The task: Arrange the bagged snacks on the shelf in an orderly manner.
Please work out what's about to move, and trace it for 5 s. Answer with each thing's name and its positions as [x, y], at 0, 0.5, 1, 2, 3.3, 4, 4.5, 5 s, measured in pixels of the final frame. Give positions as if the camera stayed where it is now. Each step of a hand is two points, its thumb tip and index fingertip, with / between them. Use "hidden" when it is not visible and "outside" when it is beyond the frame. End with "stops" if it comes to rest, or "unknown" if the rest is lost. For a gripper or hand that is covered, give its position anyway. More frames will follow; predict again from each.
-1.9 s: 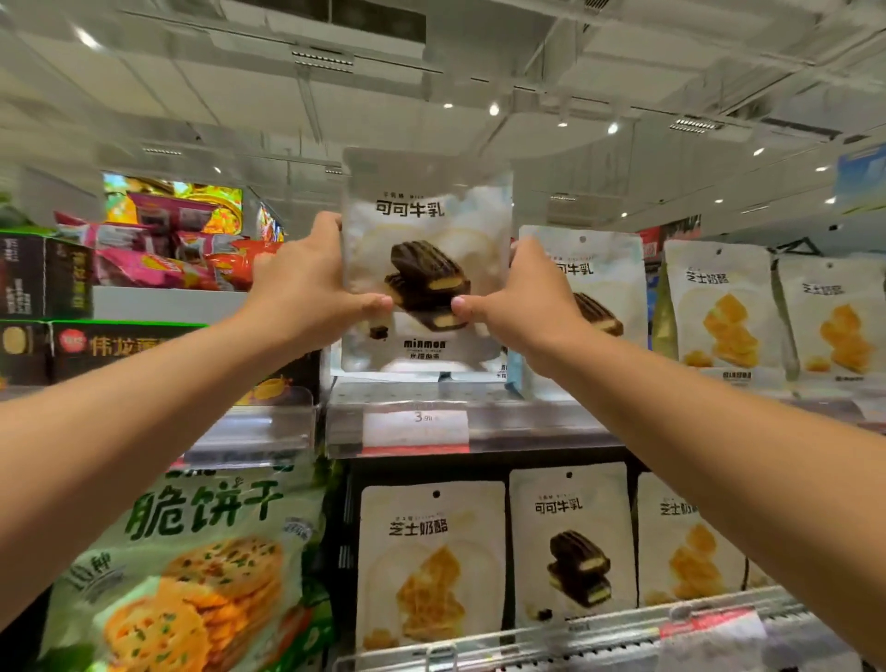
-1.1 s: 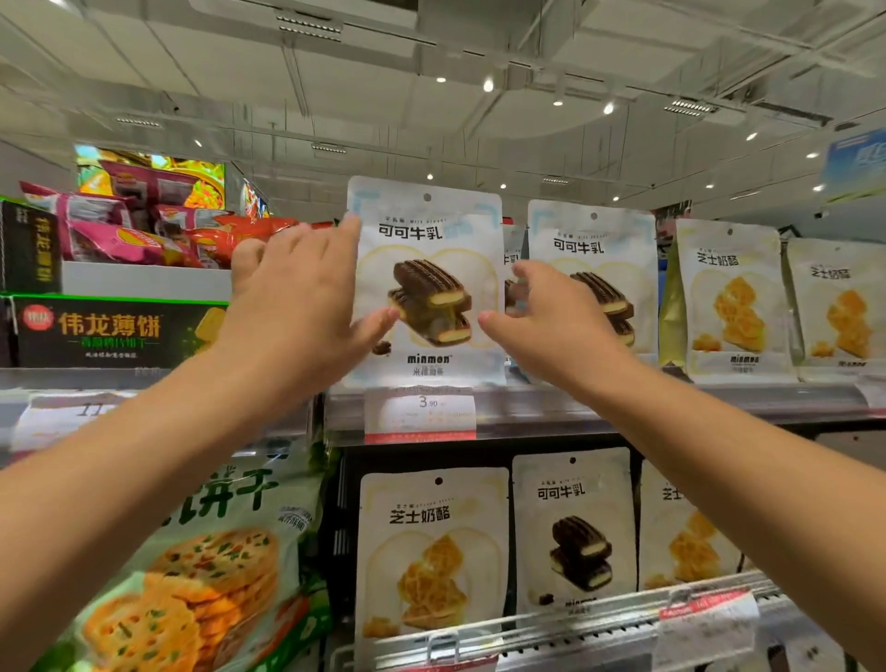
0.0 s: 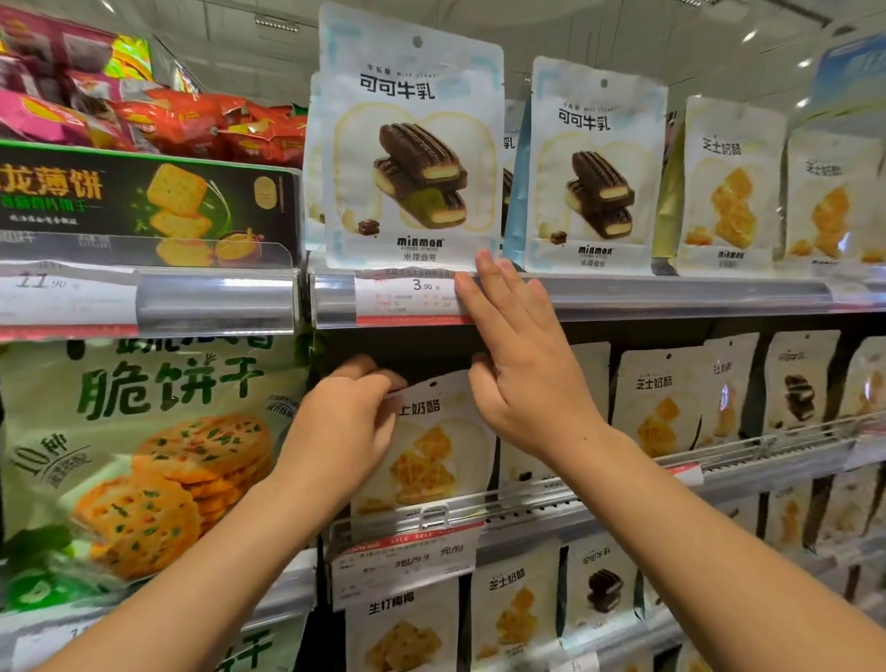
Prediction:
white and yellow cheese cookie bag: [426, 450] [499, 441] outside outside outside outside [821, 368] [798, 385]
white and blue cocoa milk cookie bag: [799, 384] [799, 384] [799, 384] [799, 384] outside [862, 467] [843, 496] [837, 503]
left hand: [394, 404]/[399, 382] [474, 384]/[496, 372] [876, 508]/[869, 503] outside outside outside/[868, 392] [861, 435]/[845, 430] [851, 440]/[840, 435]
right hand: [479, 354]/[466, 270] [563, 393]/[554, 381] outside outside outside outside [834, 320]/[825, 321] [799, 340]/[787, 330]

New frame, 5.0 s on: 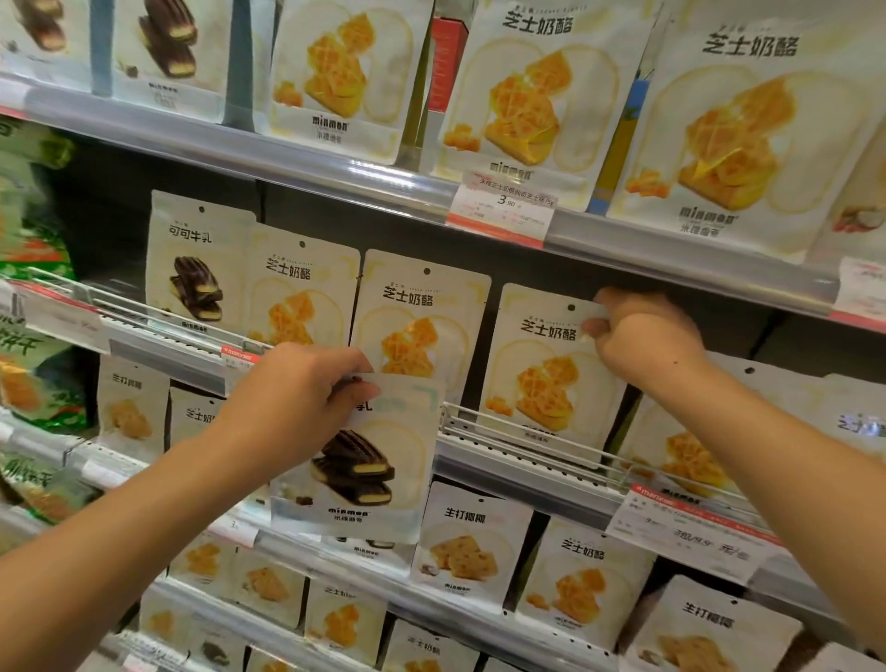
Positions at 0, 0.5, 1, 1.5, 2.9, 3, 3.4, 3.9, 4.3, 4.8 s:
white and blue cocoa milk cookie bag: [357, 459] [363, 462] [277, 467] [275, 466] outside outside [64, 210] [102, 235] stops
left hand: [371, 380]/[369, 372] [372, 382]/[370, 378] [288, 384]/[284, 380] [289, 378]/[288, 369] outside outside [69, 249]/[67, 235] [81, 268]/[94, 264] [73, 261]/[94, 262] [28, 290]/[52, 266]
right hand: [583, 317]/[595, 307] [557, 320]/[575, 275] [444, 282]/[456, 278] [438, 288]/[447, 255] outside [17, 155]/[3, 142] [64, 175]/[79, 169] [119, 199]/[143, 184] [124, 213]/[151, 195] [65, 298]/[91, 278]

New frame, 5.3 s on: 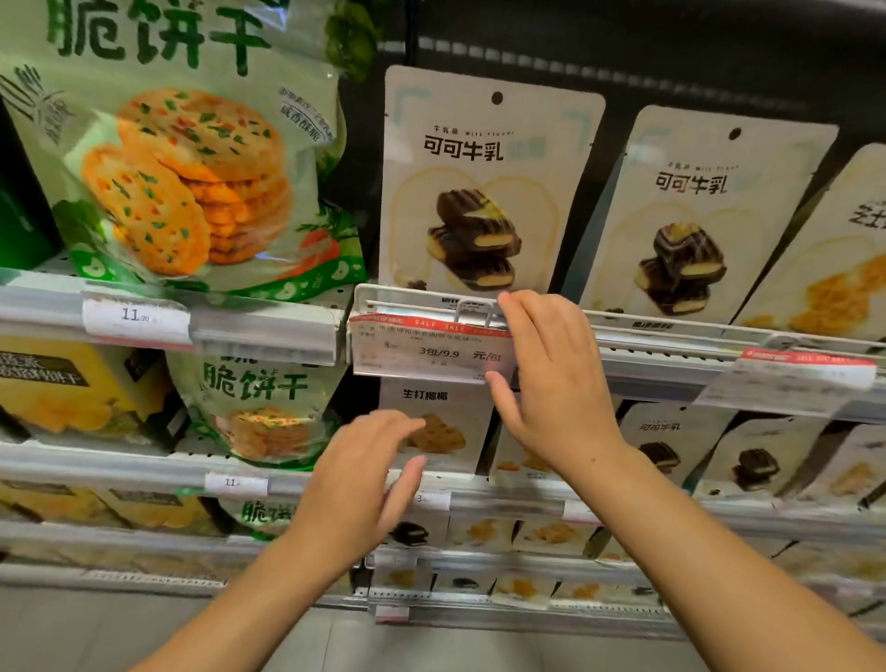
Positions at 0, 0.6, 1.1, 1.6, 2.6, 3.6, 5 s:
white coconut cookie bag: [436, 424] [433, 431] [424, 459] [594, 583] outside outside outside
left hand: [425, 459]/[420, 415] [399, 408]/[385, 390] [397, 426]/[395, 427] [587, 535]/[584, 540] outside outside outside
right hand: [491, 369]/[509, 294] [492, 368]/[510, 293] [494, 374]/[526, 291] [652, 570]/[651, 550] outside outside outside

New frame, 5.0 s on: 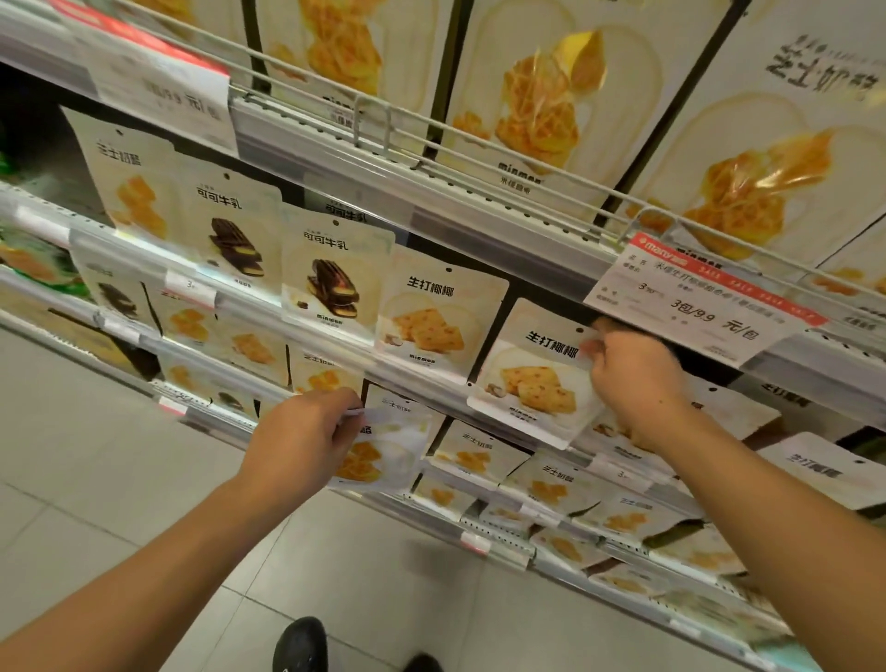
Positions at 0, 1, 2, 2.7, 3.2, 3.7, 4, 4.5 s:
white and yellow cheese cookie bag: [374, 450] [391, 446] [197, 476] outside outside [70, 161] stops
left hand: [358, 416]/[355, 419] [379, 415]/[379, 419] [128, 505]/[82, 471] outside outside [37, 177]/[39, 163] [39, 185]/[45, 176] [32, 187]/[38, 176]
right hand: [594, 349]/[585, 341] [586, 344]/[593, 349] [228, 422]/[223, 421] outside outside [49, 126]/[80, 151] [37, 108]/[63, 132] [37, 111]/[75, 135]

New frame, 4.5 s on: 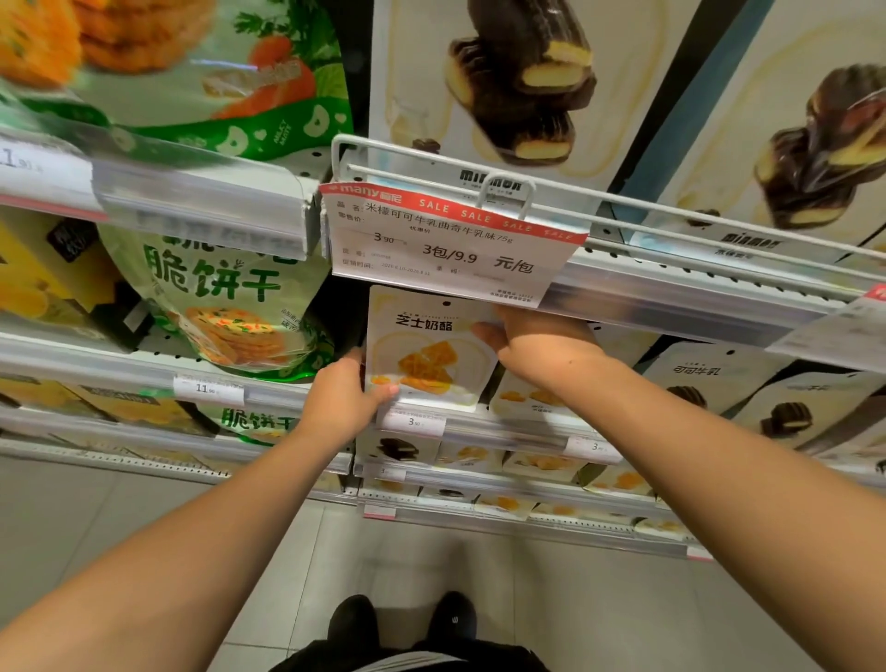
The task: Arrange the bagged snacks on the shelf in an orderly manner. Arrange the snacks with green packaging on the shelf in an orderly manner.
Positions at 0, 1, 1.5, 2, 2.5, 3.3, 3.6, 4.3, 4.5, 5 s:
left hand: [396, 386]/[375, 364] outside outside outside outside outside outside outside outside outside
right hand: [481, 322]/[501, 331] outside outside outside outside outside outside outside outside outside

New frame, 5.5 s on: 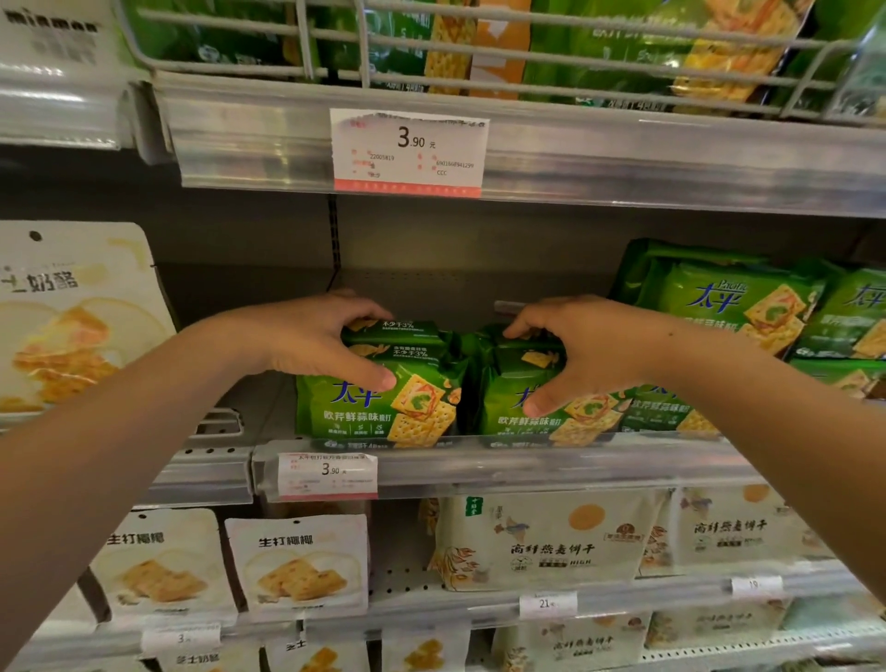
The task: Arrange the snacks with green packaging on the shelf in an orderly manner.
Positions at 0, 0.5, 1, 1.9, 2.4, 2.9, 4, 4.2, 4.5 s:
green soda cracker pack: [379, 398] [396, 400] [395, 400] [395, 385] stops
green soda cracker pack: [215, 35] [215, 35] [215, 35] [215, 35] [271, 46] [277, 72] hidden hidden hidden
green soda cracker pack: [399, 44] [399, 44] [399, 44] [399, 44] [399, 44] [407, 49] [413, 48] [412, 49] [417, 42]
left hand: [391, 387]/[402, 327] [414, 384]/[411, 295] [411, 387]/[416, 295] [424, 174]/[411, 45] outside outside outside outside outside
right hand: [521, 412]/[497, 329] [517, 409]/[495, 326] [519, 417]/[492, 317] [606, 128]/[596, 28] outside outside outside outside outside

